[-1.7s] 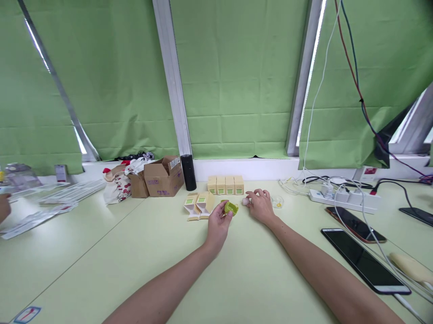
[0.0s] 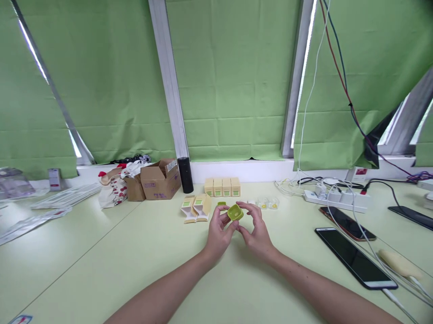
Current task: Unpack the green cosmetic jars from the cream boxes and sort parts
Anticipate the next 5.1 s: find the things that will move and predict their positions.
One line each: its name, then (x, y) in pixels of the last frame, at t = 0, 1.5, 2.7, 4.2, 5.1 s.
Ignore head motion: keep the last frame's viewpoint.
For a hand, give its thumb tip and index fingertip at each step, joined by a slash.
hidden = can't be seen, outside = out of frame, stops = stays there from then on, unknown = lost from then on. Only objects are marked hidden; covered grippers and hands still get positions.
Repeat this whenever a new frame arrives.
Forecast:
green plastic jar cap: (235, 212) (243, 218) (242, 221) (239, 216) (241, 221)
left hand: (239, 221)/(231, 212) (235, 221)/(237, 215) (235, 221)/(236, 223) (238, 223)/(237, 210) (240, 228)/(243, 215)
right hand: (240, 225)/(240, 207) (241, 225)/(243, 212) (242, 229)/(239, 215) (248, 221)/(241, 213) (249, 220)/(241, 222)

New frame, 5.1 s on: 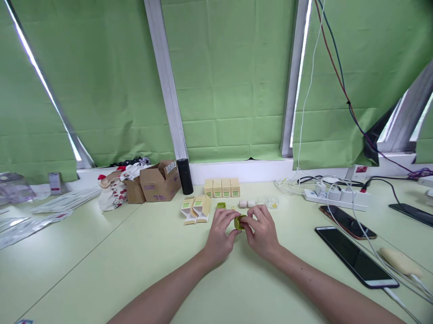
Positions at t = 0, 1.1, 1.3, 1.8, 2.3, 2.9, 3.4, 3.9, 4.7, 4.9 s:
green plastic jar cap: (239, 222) (239, 220) (239, 221) (239, 220) (232, 212) (218, 204) stops
tiny yellow plastic part: hidden hidden hidden (239, 221) (237, 224) (235, 207) stops
left hand: (238, 229)/(242, 216) (237, 226)/(241, 214) (237, 226)/(241, 213) (236, 225)/(239, 213) (229, 219)/(231, 207) (219, 210)/(214, 199) (219, 210)/(214, 199) (219, 210)/(215, 200) (219, 210)/(214, 200) (220, 207)/(213, 198)
right hand: (247, 220)/(240, 223) (247, 219)/(242, 224) (248, 219)/(242, 224) (247, 220)/(242, 225) (244, 223)/(239, 228) (242, 204)/(238, 207) (238, 205)/(234, 207) (235, 209)/(233, 209) (236, 206)/(233, 204) (237, 216)/(234, 216)

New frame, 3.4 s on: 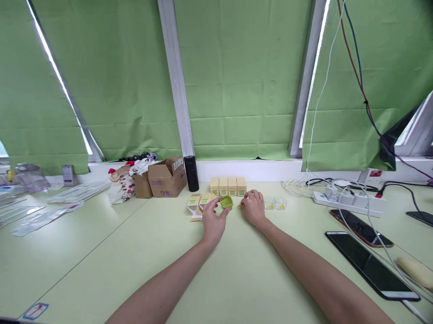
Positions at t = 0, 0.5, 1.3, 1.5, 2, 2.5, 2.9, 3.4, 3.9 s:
green plastic jar cap: (226, 202) (227, 202) (227, 202) (226, 201) (229, 205) (229, 202) (220, 194) (223, 204) (224, 204)
left hand: (226, 208)/(222, 197) (227, 208)/(223, 197) (227, 208)/(222, 197) (228, 205)/(221, 196) (227, 203)/(226, 210) (230, 206)/(228, 210) (221, 200)/(223, 203) (222, 205)/(223, 209) (226, 209)/(226, 200)
right hand: (245, 204)/(241, 205) (242, 208)/(239, 208) (243, 205)/(240, 203) (245, 215)/(241, 214) (238, 261)/(233, 258) stops

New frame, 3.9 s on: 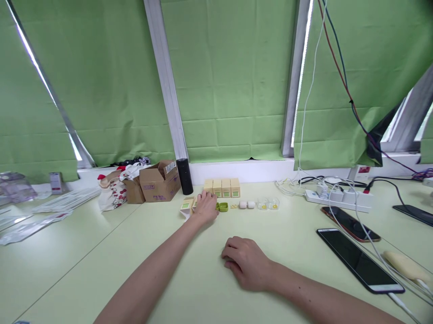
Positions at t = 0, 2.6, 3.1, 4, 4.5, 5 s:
cream box with green label: (235, 190) (235, 190) (235, 190) (234, 189) (235, 189) (239, 215)
left hand: (219, 212)/(219, 203) (212, 201)/(217, 194) (221, 230)/(220, 234) (222, 238)/(220, 238) stops
right hand: (231, 264)/(226, 264) (231, 265)/(227, 264) (237, 235)/(229, 234) (235, 193)/(235, 187) (236, 190)/(238, 184) (241, 217)/(241, 206)

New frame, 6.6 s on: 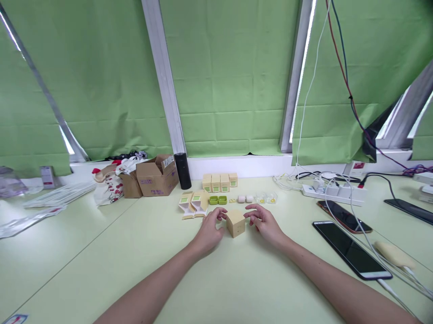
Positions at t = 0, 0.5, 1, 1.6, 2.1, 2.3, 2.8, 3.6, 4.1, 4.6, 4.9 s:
left hand: (221, 230)/(226, 215) (235, 231)/(228, 217) (232, 223)/(229, 210) (228, 224)/(237, 222) (231, 226)/(237, 223) (232, 227)/(237, 222) (234, 231)/(236, 223) (234, 230)/(231, 215) (234, 231)/(234, 208) stops
right hand: (250, 218)/(246, 210) (248, 220)/(245, 214) (248, 218)/(247, 210) (246, 229)/(244, 218) (247, 231)/(243, 215) (247, 231)/(243, 213) (245, 229)/(244, 215) (257, 205)/(257, 201) (258, 219)/(242, 211) (253, 224)/(247, 224) (249, 228)/(246, 228)

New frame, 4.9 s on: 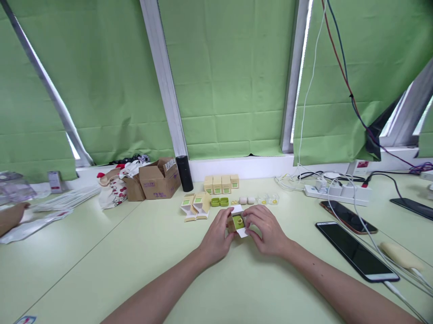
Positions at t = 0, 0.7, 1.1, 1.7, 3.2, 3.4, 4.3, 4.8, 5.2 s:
cream box with green label: (236, 222) (239, 225) (238, 223) (230, 213) (227, 213) (229, 215) (239, 212) stops
green-capped cosmetic jar: (238, 221) (243, 223) (244, 221) (253, 215) (248, 232) stops
left hand: (233, 233)/(236, 210) (236, 235)/(242, 214) (233, 233)/(238, 211) (226, 222)/(225, 201) (222, 209)/(222, 205) (224, 209)/(224, 204) (238, 221)/(234, 208) stops
right hand: (250, 230)/(248, 229) (248, 224)/(246, 227) (250, 221)/(250, 224) (257, 208)/(257, 212) (245, 219)/(242, 214) (241, 218)/(239, 214) (247, 210)/(244, 210) (245, 213)/(243, 211) (245, 214)/(243, 211)

